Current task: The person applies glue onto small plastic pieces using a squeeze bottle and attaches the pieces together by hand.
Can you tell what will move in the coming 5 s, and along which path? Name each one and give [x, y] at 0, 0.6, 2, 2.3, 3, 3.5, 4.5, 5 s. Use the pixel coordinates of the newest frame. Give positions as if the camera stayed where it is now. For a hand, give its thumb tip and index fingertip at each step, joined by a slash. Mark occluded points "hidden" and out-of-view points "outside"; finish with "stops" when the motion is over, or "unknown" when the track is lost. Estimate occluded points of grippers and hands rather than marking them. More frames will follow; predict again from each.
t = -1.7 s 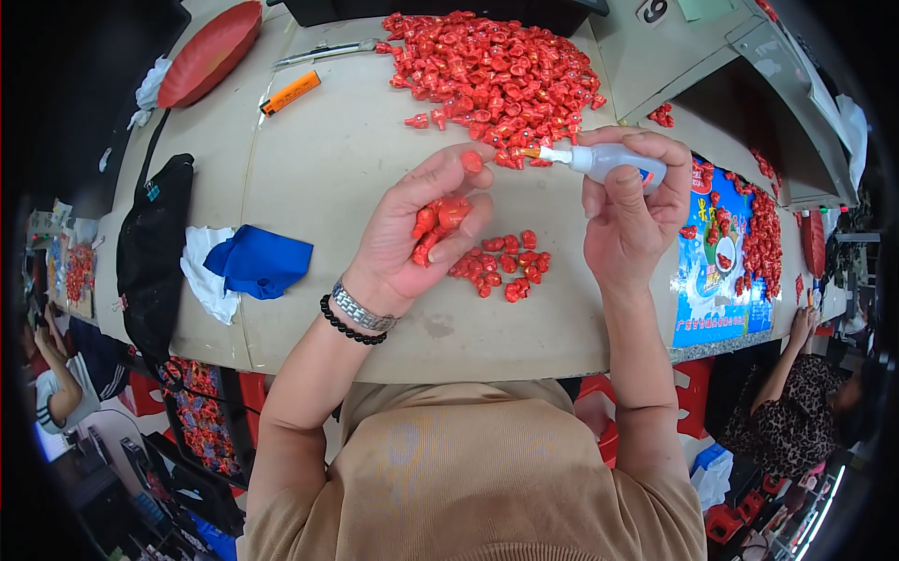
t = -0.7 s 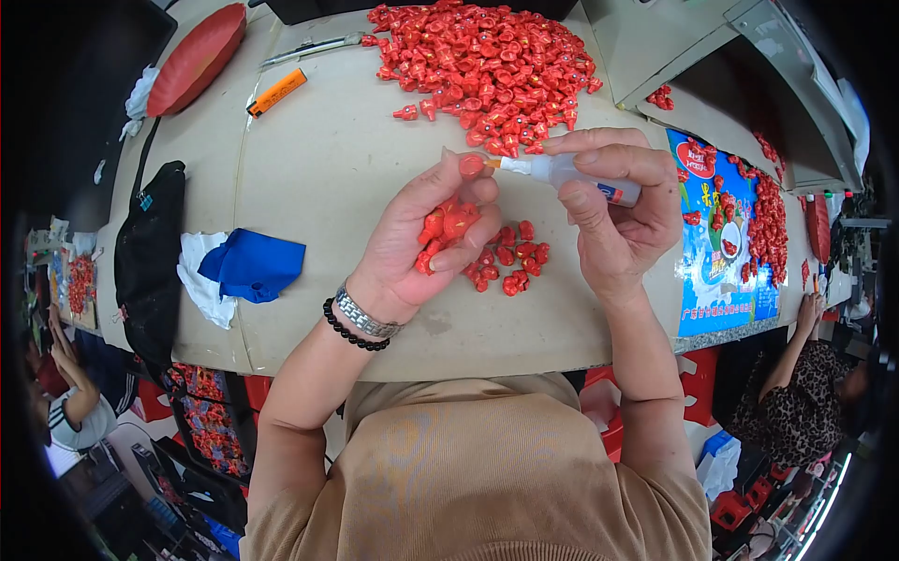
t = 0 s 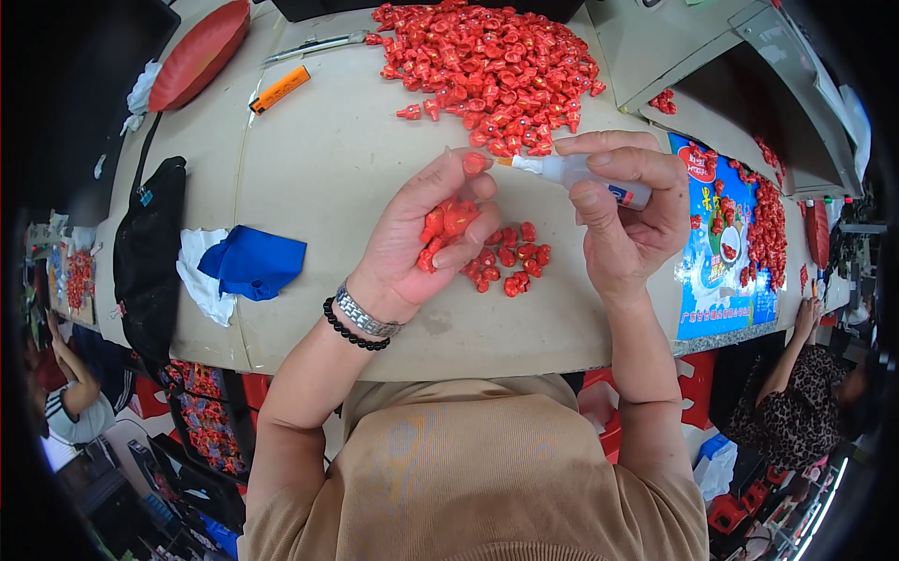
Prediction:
left hand: [448, 158]/[477, 162] [449, 160]/[475, 159] [452, 160]/[471, 152] [449, 160]/[470, 155] [449, 158]/[470, 153] [454, 163]/[476, 158] [441, 161]/[459, 151] [447, 161]/[469, 158]
right hand: [578, 182]/[597, 161] [565, 178]/[588, 157] [585, 168]/[612, 148] [586, 163]/[608, 145] [593, 165]/[615, 144] [581, 166]/[605, 147] unknown

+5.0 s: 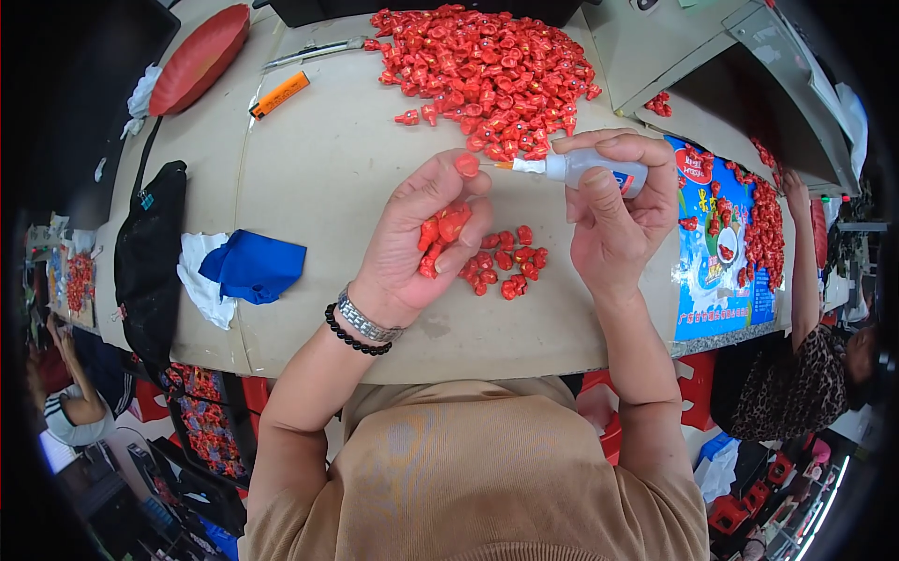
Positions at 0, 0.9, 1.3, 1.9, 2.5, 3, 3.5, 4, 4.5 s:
glue squeeze bottle: [589, 168] [596, 145] [549, 158] [476, 249] [473, 225] [508, 193] [579, 157] [566, 167] [562, 171]
bunch of red plastic pieces: [442, 233] [435, 233] [338, 161] [371, 166] [368, 162] [372, 164] [420, 208] [442, 225] [449, 237]
small red plastic cone piece: [466, 165] [459, 163] [338, 101] [363, 112] [359, 104] [368, 105] [445, 140] [480, 164] [493, 180]
small red plastic cap piece: hidden hidden hidden hidden hidden hidden [520, 151] [506, 173] [505, 177]
left hand: [446, 165]/[468, 162] [430, 161]/[460, 160] [319, 102]/[341, 100] [347, 115]/[363, 115] [345, 108]/[361, 109] [354, 112]/[369, 111] [421, 140]/[440, 137] [464, 161]/[475, 156] [484, 175]/[486, 178]
right hand: [593, 166]/[609, 148] [606, 148]/[614, 123] [513, 182]/[529, 140] [479, 241]/[455, 239] [486, 219]/[463, 216] [505, 196]/[497, 176] [529, 152]/[526, 137] [523, 167]/[517, 154] [517, 170]/[522, 157]

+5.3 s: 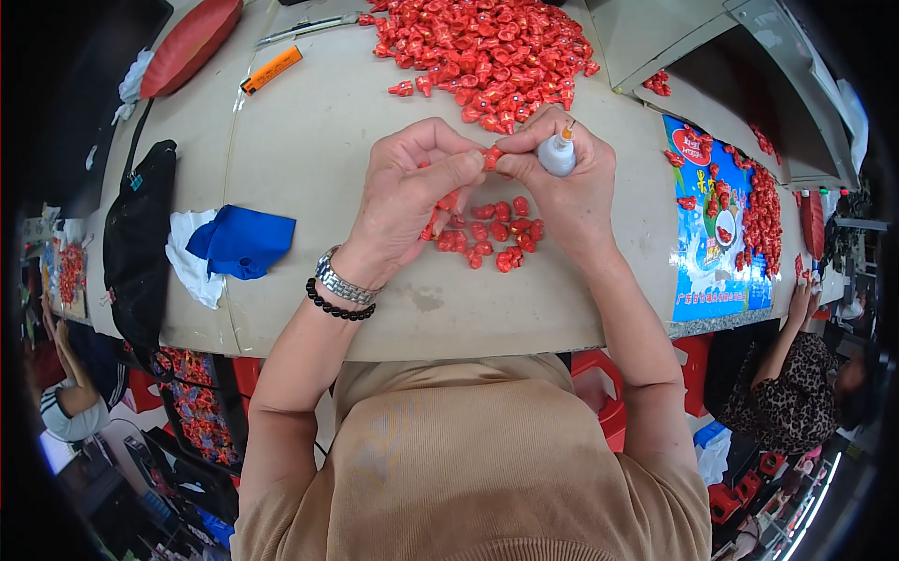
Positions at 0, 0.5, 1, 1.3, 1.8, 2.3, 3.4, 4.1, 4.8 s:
glue squeeze bottle: [558, 153] [563, 146] [565, 149] [566, 168] [549, 169] [545, 180] [692, 140] [646, 113] [623, 116]
bunch of red plastic pieces: [442, 208] [446, 204] [437, 175] [443, 185] [453, 193] [443, 192] [420, 164] [442, 157] [436, 158]
small red plastic cone piece: [486, 160] [491, 150] [483, 138] [482, 134] [479, 135] [480, 145] hidden hidden hidden
small red plastic cap piece: [496, 157] [499, 146] [496, 137] [503, 136] [495, 136] [492, 149] hidden hidden hidden
left hand: [479, 158]/[475, 160] [482, 151]/[477, 150] [486, 153]/[475, 119] [478, 147]/[475, 123] [468, 137]/[470, 130] [470, 150]/[471, 145] [417, 117]/[436, 110] [433, 99]/[459, 75] [426, 100]/[451, 65]
right hand: [498, 161]/[509, 152] [507, 148]/[515, 135] [500, 144]/[523, 135] [499, 150]/[525, 132] [496, 153]/[511, 128] [496, 159]/[510, 150] [684, 150]/[694, 138] [622, 112]/[619, 96] [595, 117]/[589, 101]

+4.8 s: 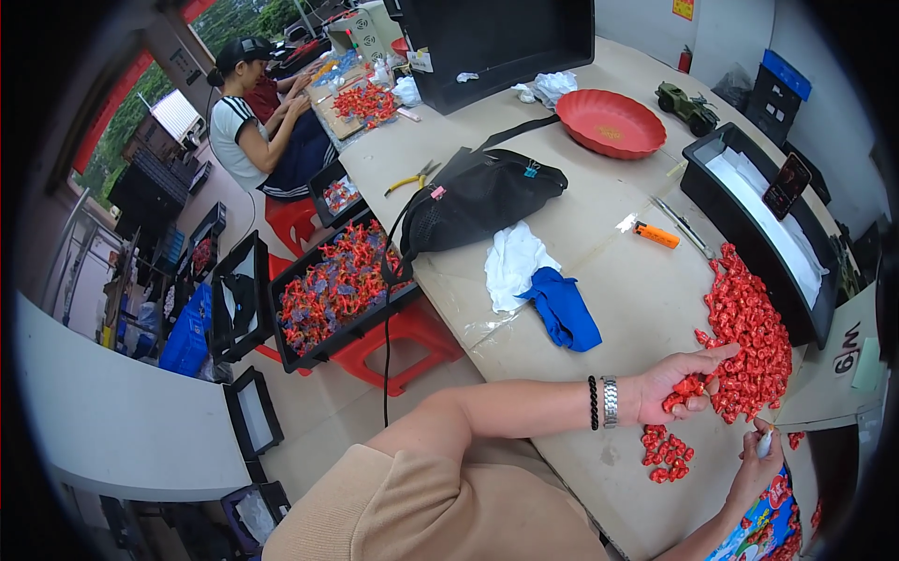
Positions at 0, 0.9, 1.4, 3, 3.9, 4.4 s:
glue squeeze bottle: [764, 445] [747, 434] [756, 422] [741, 440] [744, 442] [747, 445]
bunch of red plastic pieces: [684, 391] [683, 385] [675, 400] [674, 412] stops
small red plastic cone piece: hidden hidden [717, 373] [712, 391] stops
left hand: [714, 363]/[731, 351] [712, 353]/[716, 356] [711, 370]/[712, 373] [705, 374]/[712, 392] [706, 386]/[717, 379] [708, 384]/[717, 374]
right hand: [752, 435]/[757, 423] [726, 430]/[749, 403] [746, 430]/[765, 408] [730, 437]/[749, 429] [734, 438]/[752, 433] [736, 442]/[754, 438]

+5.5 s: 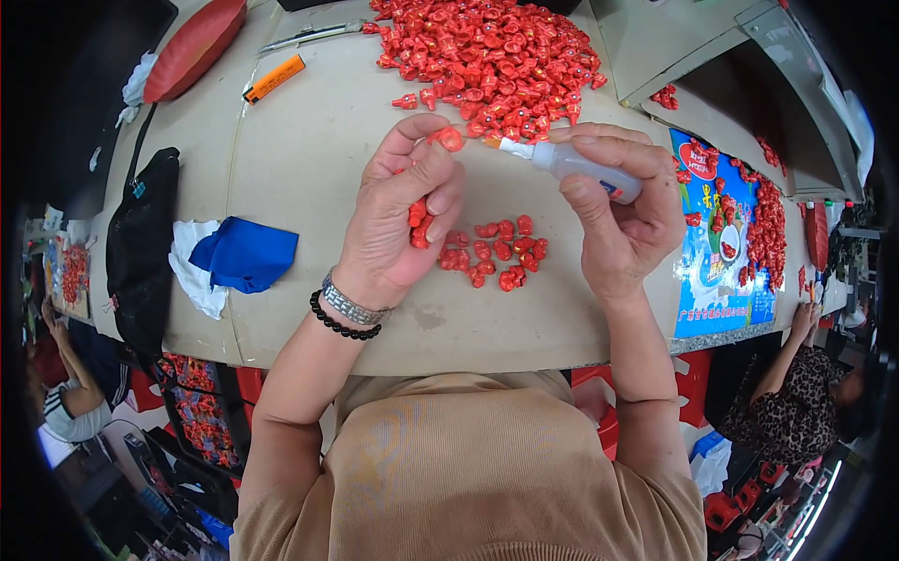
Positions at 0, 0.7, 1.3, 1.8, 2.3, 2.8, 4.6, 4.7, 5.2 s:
small red plastic cone piece: [449, 139] [454, 142] [454, 138] [455, 146] [455, 152] [458, 154] [466, 153] [465, 153] [450, 141]
left hand: [437, 148]/[441, 122] [439, 146]/[448, 125] [421, 129]/[447, 134] [427, 129]/[450, 148] [423, 134]/[455, 146] [426, 136]/[455, 148] [436, 140]/[462, 140] [436, 140]/[460, 139] [428, 138]/[442, 133]
right hand: [558, 174]/[581, 148] [568, 172]/[591, 144] [586, 161]/[601, 134] [576, 163]/[587, 135] [561, 165]/[571, 137] [564, 165]/[577, 137] [576, 162]/[590, 134] [580, 159]/[595, 133] [584, 159]/[598, 134]

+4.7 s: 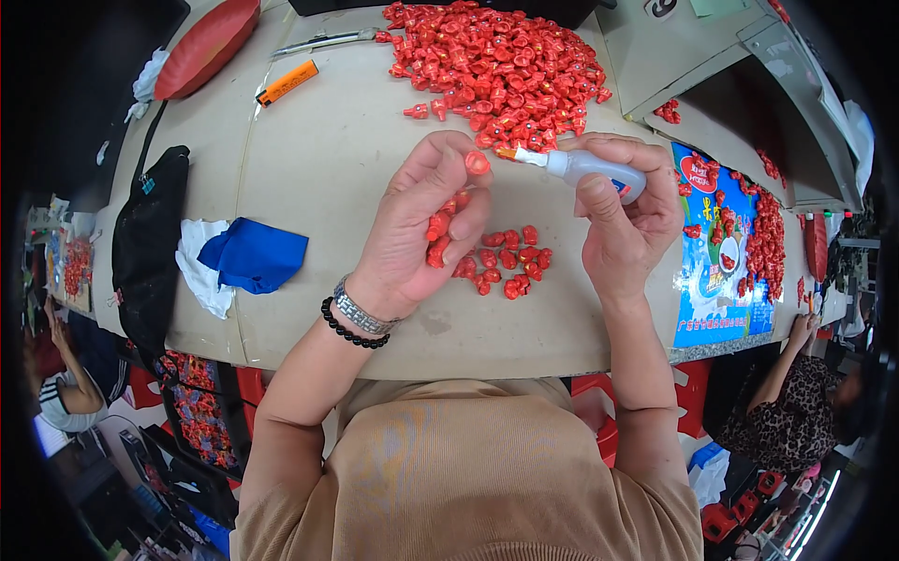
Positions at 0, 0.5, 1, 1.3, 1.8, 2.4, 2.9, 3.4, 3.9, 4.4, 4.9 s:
glue squeeze bottle: [590, 170] [589, 171] [590, 171] [590, 171] [582, 174] [590, 172] [585, 171] [610, 143] [529, 212] [525, 197] [599, 157]
bunch of red plastic pieces: [442, 226] [434, 220] [434, 221] [434, 221] [443, 227] [437, 222] [435, 220] [422, 208] [364, 167] [380, 171] [438, 215]
small red plastic cone piece: [476, 164] [463, 152] [461, 154] [462, 154] [477, 162] [465, 154] [461, 152] [444, 137] [369, 96] [386, 99] [473, 148]
left hand: [449, 150]/[471, 150] [442, 148]/[454, 144] [440, 148]/[455, 143] [440, 147]/[456, 145] [448, 149]/[470, 148] [439, 145]/[462, 150] [435, 144]/[457, 145] [413, 134]/[440, 136] [339, 100]/[376, 99] [356, 104]/[390, 105] [438, 137]/[470, 150]

